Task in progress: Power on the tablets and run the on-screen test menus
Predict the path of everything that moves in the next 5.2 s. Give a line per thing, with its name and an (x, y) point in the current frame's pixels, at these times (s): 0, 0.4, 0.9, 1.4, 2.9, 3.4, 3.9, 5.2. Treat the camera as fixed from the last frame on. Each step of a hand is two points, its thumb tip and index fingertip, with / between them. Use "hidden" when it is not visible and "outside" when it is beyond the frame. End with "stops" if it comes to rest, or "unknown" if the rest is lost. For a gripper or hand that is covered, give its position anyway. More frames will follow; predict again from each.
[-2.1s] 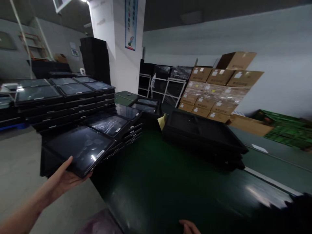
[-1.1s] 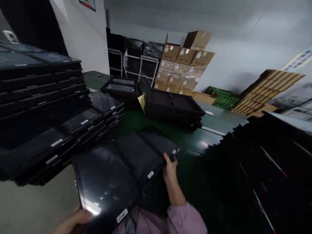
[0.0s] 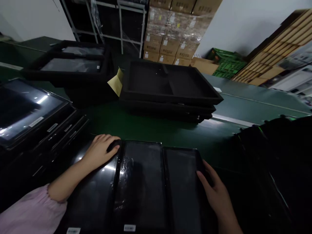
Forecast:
left hand: (118, 145)/(119, 140) (120, 146)/(119, 141) (122, 145)/(119, 140) (134, 137)/(134, 140) unknown
right hand: (198, 169)/(202, 160) (203, 169)/(201, 162) (203, 167)/(200, 158) (181, 174)/(176, 164) (218, 192)/(207, 198) (210, 185)/(205, 183) unknown

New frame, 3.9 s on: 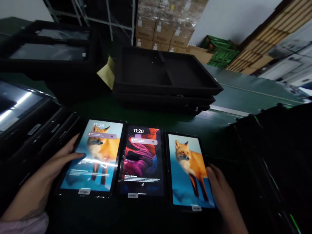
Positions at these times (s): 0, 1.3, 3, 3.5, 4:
left hand: (86, 149)/(83, 132) (82, 144)/(81, 136) unknown

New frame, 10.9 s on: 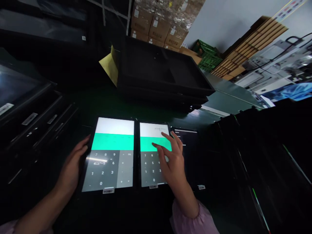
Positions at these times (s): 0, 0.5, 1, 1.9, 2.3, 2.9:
left hand: (87, 143)/(89, 137) (85, 148)/(91, 142) (94, 152)/(94, 138) (93, 150)/(94, 138) (92, 150)/(94, 139) (92, 146)/(94, 136)
right hand: (157, 147)/(150, 144) (132, 149)/(126, 147) (133, 149)/(128, 149) (128, 151)/(123, 147) (130, 151)/(125, 147) (163, 140)/(158, 136)

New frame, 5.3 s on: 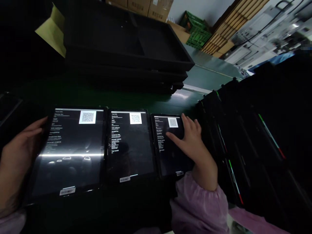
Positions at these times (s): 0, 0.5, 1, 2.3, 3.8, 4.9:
right hand: (166, 132)/(182, 115) (160, 134)/(173, 117) (158, 138)/(170, 118) (121, 140)/(122, 131) (165, 125)/(158, 127) (159, 132)/(153, 131)

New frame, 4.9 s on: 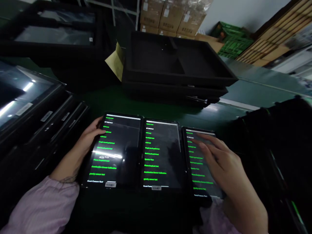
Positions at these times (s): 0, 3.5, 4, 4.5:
black tray of three tablets: (15, 98) (12, 196) (160, 162) (155, 151)
right hand: (200, 144)/(189, 141) (96, 165)/(104, 143) (230, 197)/(209, 178) unknown

